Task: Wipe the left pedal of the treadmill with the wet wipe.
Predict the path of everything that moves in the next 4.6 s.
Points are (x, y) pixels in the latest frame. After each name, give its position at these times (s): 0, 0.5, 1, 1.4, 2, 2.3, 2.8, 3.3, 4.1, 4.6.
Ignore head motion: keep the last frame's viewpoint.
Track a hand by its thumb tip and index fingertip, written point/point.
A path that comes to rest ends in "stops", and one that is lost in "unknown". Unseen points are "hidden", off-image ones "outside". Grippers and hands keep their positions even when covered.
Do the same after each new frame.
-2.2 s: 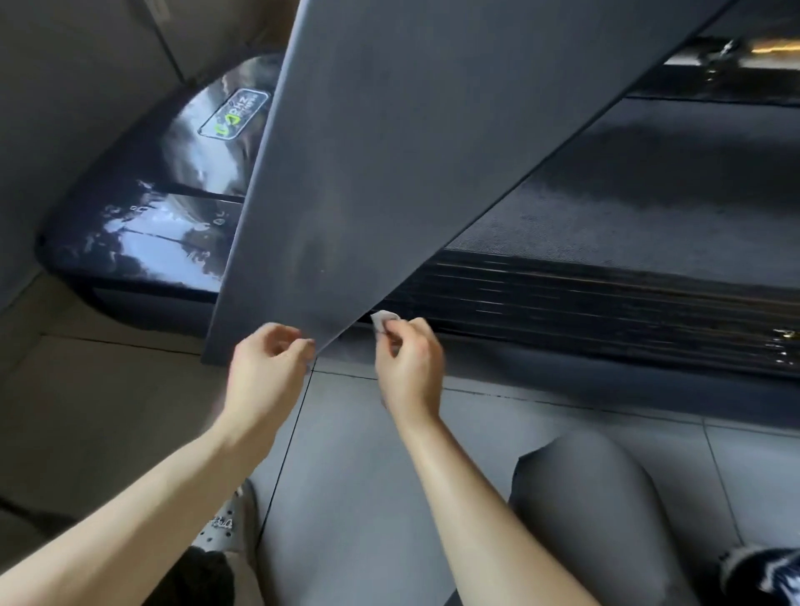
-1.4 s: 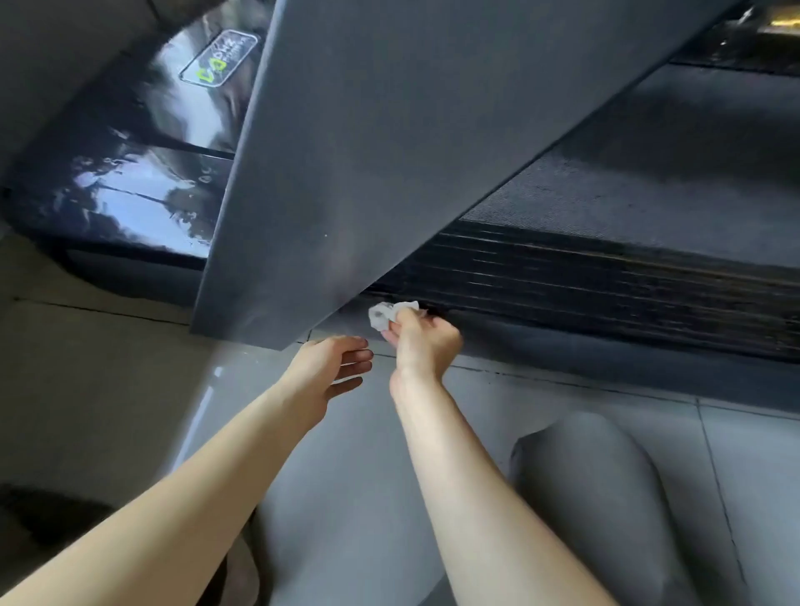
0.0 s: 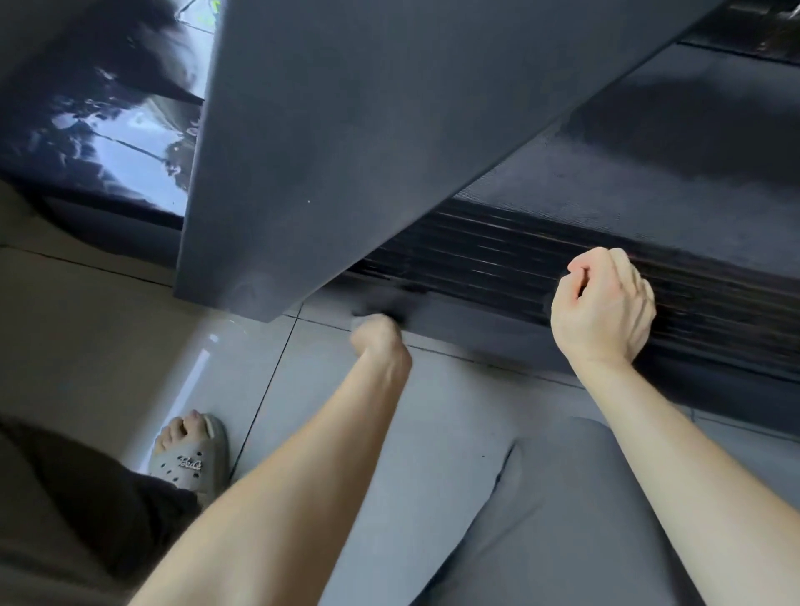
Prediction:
white wet wipe: hidden (318, 298) (503, 349) (459, 329) (480, 268) (478, 255) (559, 247) (682, 263) (671, 269) (520, 290)
left hand: (391, 321)/(392, 313) (323, 302)/(320, 300) (514, 354)/(507, 351) (472, 348)/(465, 340) (469, 264)/(450, 281) (474, 271)/(478, 245) (561, 280)/(565, 254) (687, 298)/(685, 256) (680, 301)/(669, 268) (553, 307)/(509, 281)
right hand: (584, 278)/(575, 279) (584, 278)/(575, 279) (581, 277)/(575, 279) (580, 279)/(576, 281) (673, 318)/(662, 306) (669, 317)/(663, 305) (679, 317)/(663, 309) outside/(787, 324) outside/(769, 262) (789, 276)/(789, 303)

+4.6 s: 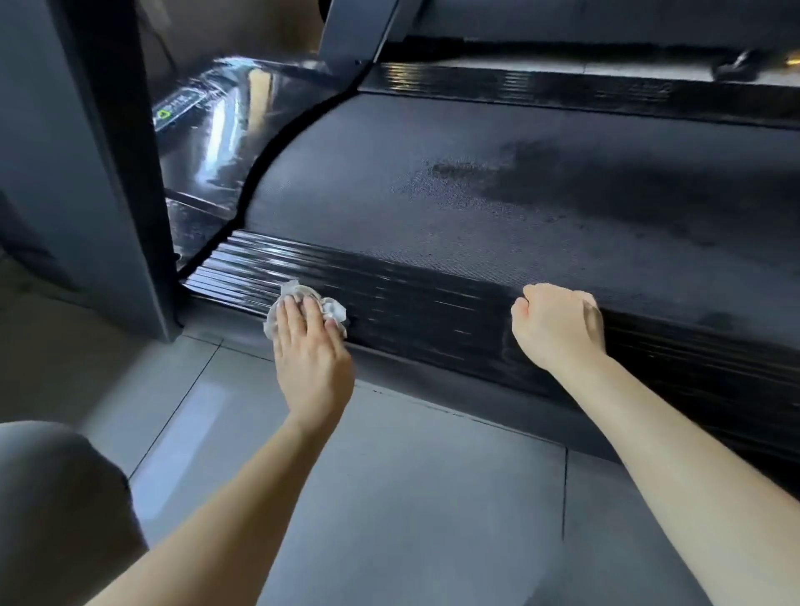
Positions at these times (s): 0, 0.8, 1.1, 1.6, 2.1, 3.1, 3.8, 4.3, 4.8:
white wet wipe: (304, 310) (318, 343) (354, 359) hidden hidden (493, 416) (508, 409) (511, 406) (360, 350)
left hand: (324, 323)/(306, 304) (342, 325)/(307, 340) (328, 354)/(355, 354) (252, 342)/(302, 350) (272, 343)/(320, 358) (457, 362)/(486, 403) (569, 370)/(515, 404) (569, 378)/(496, 391) (444, 370)/(367, 341)
right hand: (530, 294)/(534, 317) (505, 305)/(536, 312) (504, 309)/(535, 318) (508, 305)/(533, 315) (505, 302)/(530, 309) (503, 306)/(534, 304) (598, 341)/(598, 318) (604, 345)/(603, 325) (682, 346)/(671, 329)

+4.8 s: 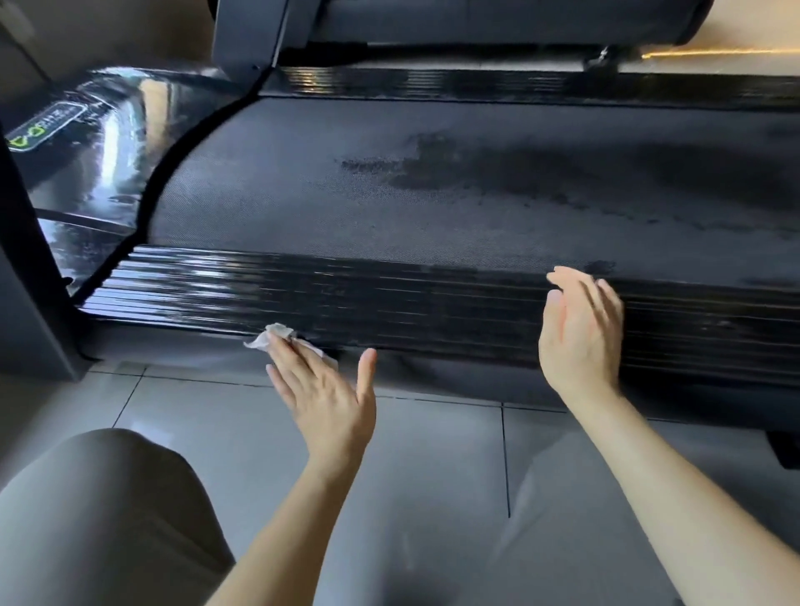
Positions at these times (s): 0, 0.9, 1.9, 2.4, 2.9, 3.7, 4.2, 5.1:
white wet wipe: (284, 340) (491, 259) (478, 342) (472, 381) (562, 387) (474, 399) (426, 405) (513, 399)
left hand: (368, 347)/(291, 331) (549, 326)/(515, 283) unknown
right hand: (563, 291)/(556, 280) (596, 315)/(590, 296) (589, 310)/(590, 295) (601, 300)/(607, 295) (601, 301)/(599, 301) (595, 311)/(599, 299) (597, 313)/(598, 300) (595, 319)/(596, 309)

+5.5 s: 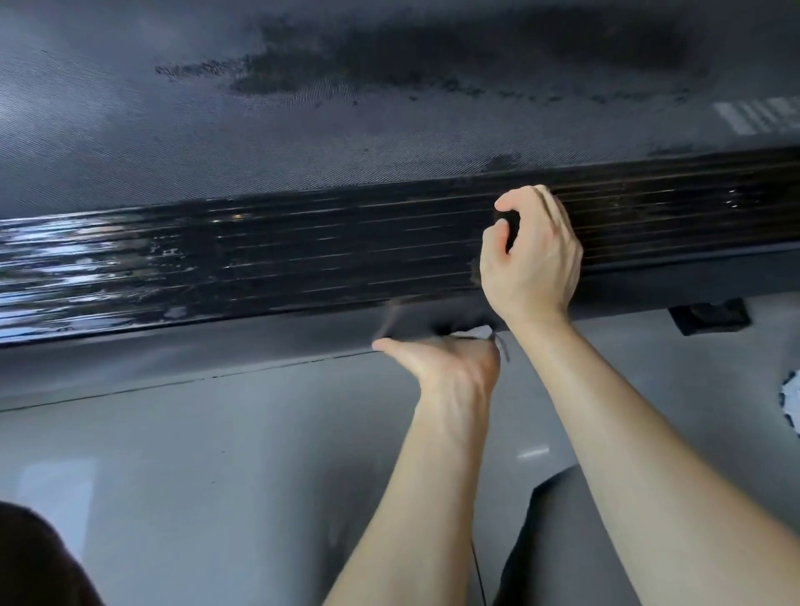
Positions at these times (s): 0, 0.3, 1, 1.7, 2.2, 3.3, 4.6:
white wet wipe: (474, 334) (378, 350) (407, 335) (435, 331) (457, 327) (435, 305) (390, 204)
left hand: (363, 321)/(425, 297) (286, 335)/(366, 315) (379, 312)/(429, 311) (458, 329)/(491, 307) (417, 341)/(428, 301) (468, 236)/(431, 294) (436, 190)/(369, 203)
right hand: (506, 224)/(504, 210) (506, 227)/(499, 215) (549, 160)/(518, 167) (568, 157)/(586, 170) (444, 183)/(476, 151) (441, 180)/(456, 182) (529, 126)/(517, 144)

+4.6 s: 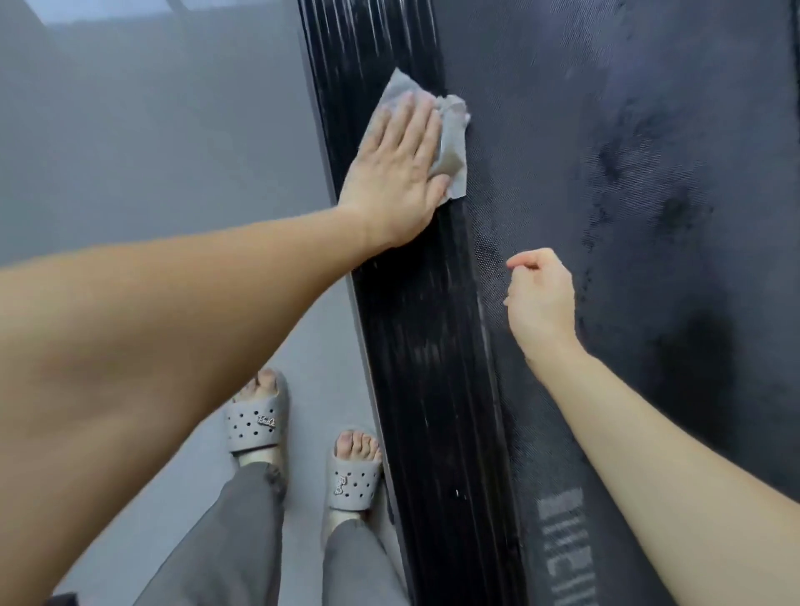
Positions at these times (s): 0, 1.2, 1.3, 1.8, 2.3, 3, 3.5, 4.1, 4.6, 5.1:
white wet wipe: (425, 132) (373, 191) (355, 192) (324, 200) (345, 308) (344, 287) (363, 391) (364, 411) (364, 376) (377, 300)
left hand: (443, 176)/(429, 114) (376, 218)/(339, 179) (362, 212)/(345, 196) (325, 189)/(334, 199) (349, 299)/(380, 296) (352, 278)/(358, 283) (367, 392)/(378, 387) (364, 421)/(386, 400) (376, 384)/(378, 368) (395, 328)/(357, 288)
right hand: (527, 276)/(506, 264) (436, 208)/(454, 166) (437, 205)/(454, 162) (389, 196)/(402, 143) (389, 197)/(401, 143) (385, 197)/(398, 143) (388, 194)/(400, 140) (381, 192)/(396, 141) (449, 313)/(455, 269) (450, 308)/(451, 265)

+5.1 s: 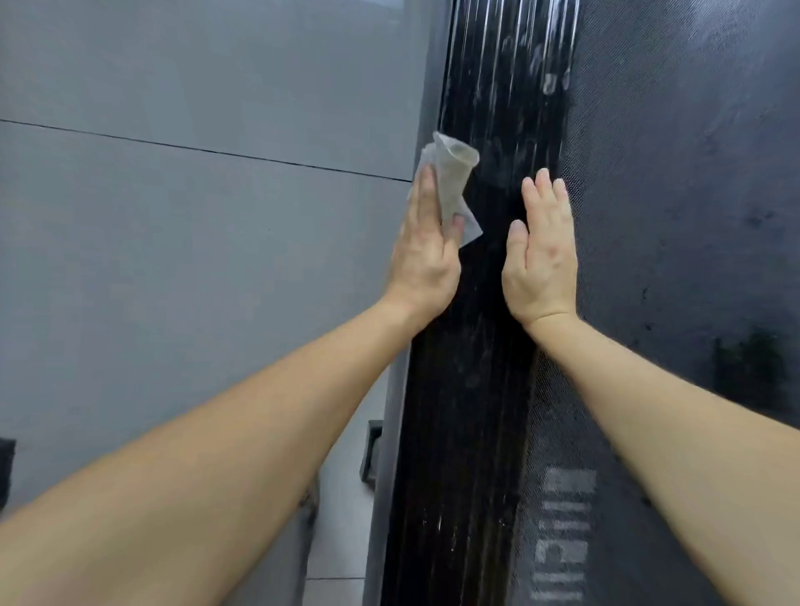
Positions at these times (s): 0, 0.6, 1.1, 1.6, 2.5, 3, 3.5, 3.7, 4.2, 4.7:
white wet wipe: (450, 185) (527, 100) (512, 286) (487, 459) (441, 344) (394, 398) (383, 349) (391, 333) (386, 419) (384, 339)
left hand: (460, 219)/(432, 171) (529, 148)/(532, 71) (503, 334)/(537, 272) (495, 520)/(513, 447) (429, 345)/(395, 324) (384, 403)/(392, 403) (391, 354)/(422, 369) (387, 315)/(416, 341) (378, 412)/(397, 425) (384, 334)/(413, 356)
right hand: (521, 220)/(532, 181) (560, 322)/(543, 296) (575, 325)/(546, 308) (586, 378)/(569, 365) (500, 284)/(523, 239) (499, 289)/(524, 240) (499, 289)/(525, 238) (496, 288)/(521, 238) stops

